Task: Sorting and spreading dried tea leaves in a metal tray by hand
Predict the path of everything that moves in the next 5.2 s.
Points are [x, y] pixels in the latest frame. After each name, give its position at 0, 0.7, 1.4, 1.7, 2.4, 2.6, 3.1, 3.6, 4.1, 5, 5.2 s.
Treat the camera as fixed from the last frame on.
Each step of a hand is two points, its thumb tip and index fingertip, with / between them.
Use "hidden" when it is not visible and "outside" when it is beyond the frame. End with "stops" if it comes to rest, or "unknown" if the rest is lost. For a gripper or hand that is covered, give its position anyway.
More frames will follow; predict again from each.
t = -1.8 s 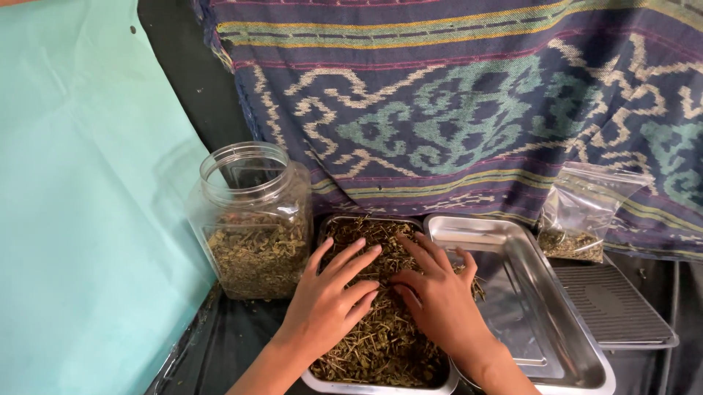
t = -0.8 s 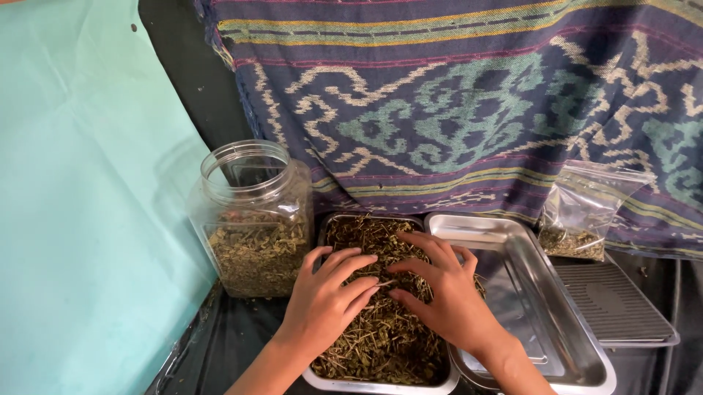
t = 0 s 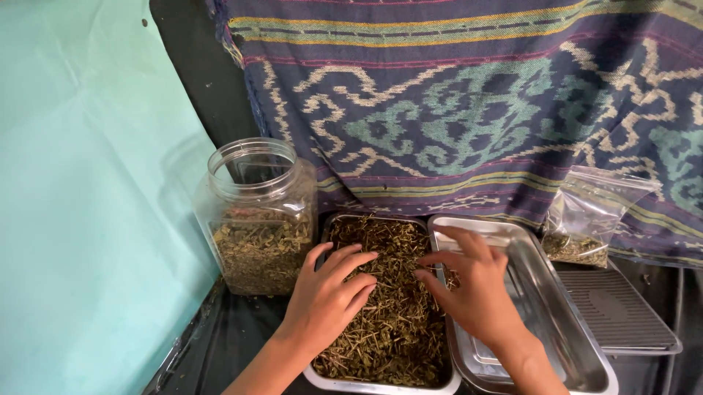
left hand: [369, 286]/[374, 284] [375, 289]/[379, 279] [334, 296]/[353, 279] [334, 296]/[350, 280] [383, 296]/[385, 288] [382, 295]/[383, 291] [374, 288]/[377, 286] [370, 284]/[371, 280] [370, 286]/[371, 280] [387, 294]/[387, 287] [381, 288]/[383, 280]
right hand: [418, 277]/[418, 264] [403, 284]/[396, 281] [462, 250]/[460, 250] [454, 255]/[450, 253] [392, 298]/[394, 293] [401, 289]/[402, 287] [479, 257]/[478, 257] [391, 342]/[380, 331] [385, 336]/[388, 330] [396, 293]/[395, 289] [402, 292]/[400, 289]

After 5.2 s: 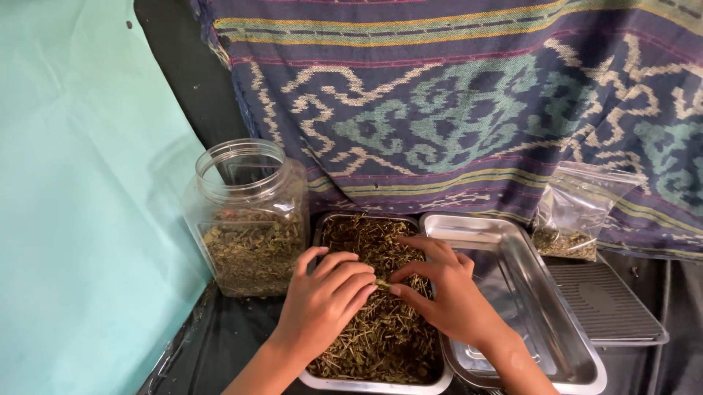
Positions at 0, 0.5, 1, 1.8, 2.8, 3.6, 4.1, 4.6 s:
dried tea leaf sprig: [382, 283] [292, 152] [259, 153] [255, 155] hidden hidden hidden hidden
left hand: [372, 287]/[374, 278] [277, 154]/[275, 155] [243, 156]/[250, 152] [246, 162]/[247, 162] [285, 165]/[283, 168] [368, 272]/[364, 268] [366, 272]/[365, 266] [383, 291]/[378, 280]
right hand: [393, 290]/[391, 287] [394, 290]/[396, 290] [393, 293]/[395, 292] [392, 292]/[393, 293] [395, 284]/[404, 291] [396, 285]/[380, 271] [393, 290]/[378, 279] [394, 292]/[390, 282]

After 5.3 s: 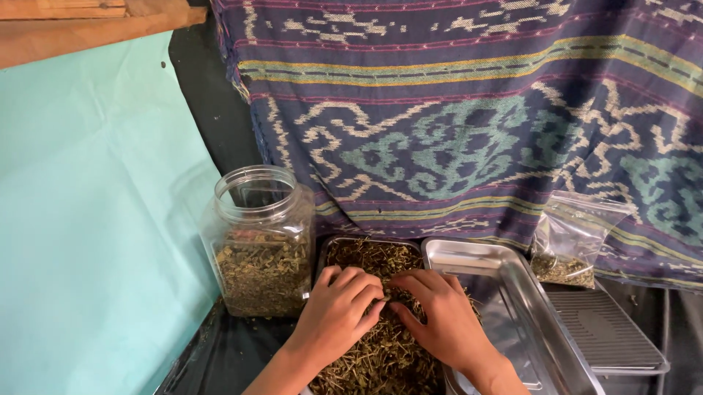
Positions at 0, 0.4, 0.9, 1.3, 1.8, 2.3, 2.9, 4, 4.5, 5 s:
small dried tea leaf piece: [386, 300] [282, 176] hidden hidden hidden hidden hidden hidden hidden hidden
left hand: [383, 302]/[379, 294] [278, 183]/[276, 187] [336, 244]/[334, 234] [366, 300]/[369, 295] [378, 315]/[376, 302] [368, 304]/[369, 301] [378, 315]/[375, 306] [372, 308]/[368, 309] [363, 301]/[363, 300] [369, 306]/[367, 303]
right hand: [394, 305]/[389, 285] [392, 307]/[387, 291] [382, 318]/[368, 298] [386, 320]/[381, 311] [390, 312]/[392, 309] [390, 318]/[392, 309] [390, 311]/[391, 307] [393, 309]/[391, 307] [376, 345]/[374, 333] [384, 315]/[385, 314]

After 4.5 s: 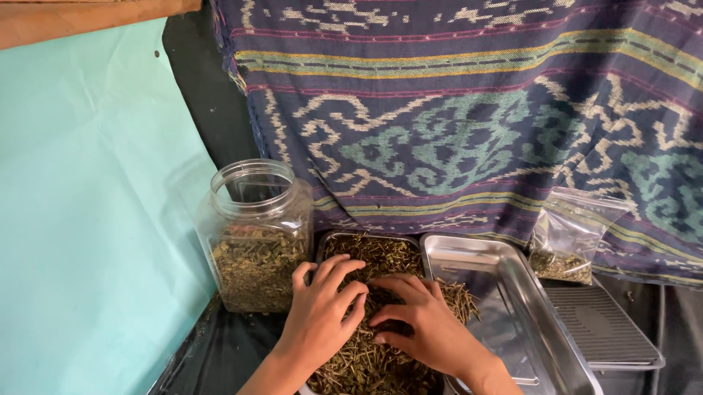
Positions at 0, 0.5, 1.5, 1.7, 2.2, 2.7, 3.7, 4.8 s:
thin dried tea stem: hidden [378, 308] [428, 283] [463, 273] hidden hidden hidden hidden
thin dried tea stem: hidden hidden hidden hidden hidden hidden [371, 314] [387, 286]
left hand: [363, 296]/[362, 296] [369, 301]/[367, 299] [364, 290]/[365, 288] [362, 292]/[363, 289] [380, 275]/[382, 273] [368, 276]/[366, 272] [368, 289]/[371, 283] [371, 294]/[374, 287]
right hand: [375, 340]/[373, 328] [384, 311]/[385, 310] [434, 275]/[434, 270] [473, 278]/[470, 277] [462, 286]/[456, 280] [482, 298]/[468, 296] [376, 319]/[379, 313] [403, 290]/[399, 286]

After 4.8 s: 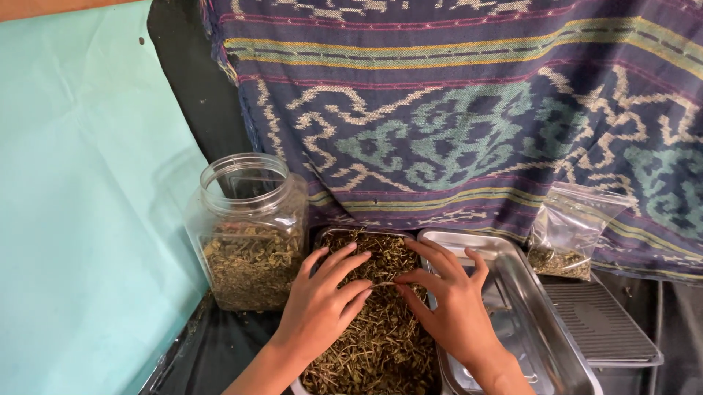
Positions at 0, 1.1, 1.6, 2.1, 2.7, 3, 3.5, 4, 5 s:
left hand: [367, 293]/[370, 286] [364, 290]/[363, 288] [364, 292]/[364, 291] [376, 303]/[379, 289] [378, 305]/[381, 296] [366, 296]/[369, 294] [369, 297]/[368, 296] [376, 304]/[377, 292] [375, 310]/[379, 304]
right hand: [401, 289]/[396, 285] [398, 321]/[406, 322] [404, 322]/[411, 319] [407, 310]/[403, 313] [400, 303]/[399, 301] [449, 277]/[457, 283] [405, 315]/[415, 314] [409, 301]/[403, 301] [395, 309]/[393, 308]

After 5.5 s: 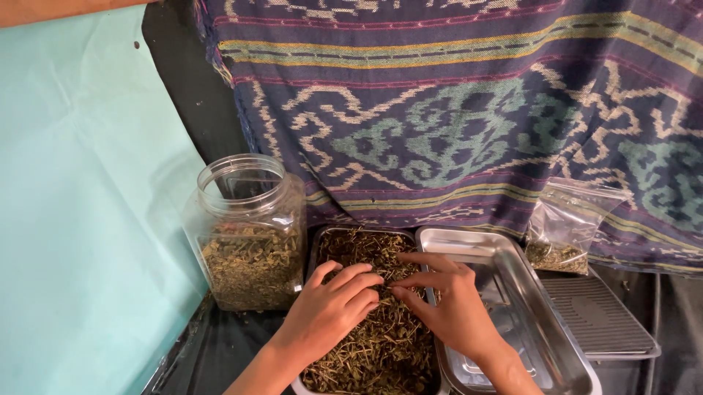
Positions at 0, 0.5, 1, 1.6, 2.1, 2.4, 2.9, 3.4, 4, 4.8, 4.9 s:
thin dried tea stem: [387, 287] [384, 300] [461, 277] hidden hidden hidden hidden hidden hidden hidden hidden
thin dried tea stem: hidden hidden hidden hidden hidden [388, 302] [384, 301] [409, 273] [465, 273] hidden hidden
left hand: [373, 305]/[373, 299] [377, 304]/[377, 298] [361, 291]/[366, 285] [362, 290]/[364, 286] [376, 301]/[375, 286] [384, 309]/[386, 291] [379, 304]/[379, 298] [373, 293]/[373, 280] [363, 296]/[366, 295] [373, 305]/[375, 288] [373, 304]/[374, 299]
right hand: [394, 291]/[393, 286] [386, 306]/[389, 307] [468, 273]/[466, 278] [411, 309]/[419, 311] [406, 295]/[405, 297] [391, 302]/[391, 306] [389, 302]/[386, 303] [419, 281]/[414, 278] [475, 277]/[471, 285] [393, 309]/[395, 313] [393, 308]/[393, 310]

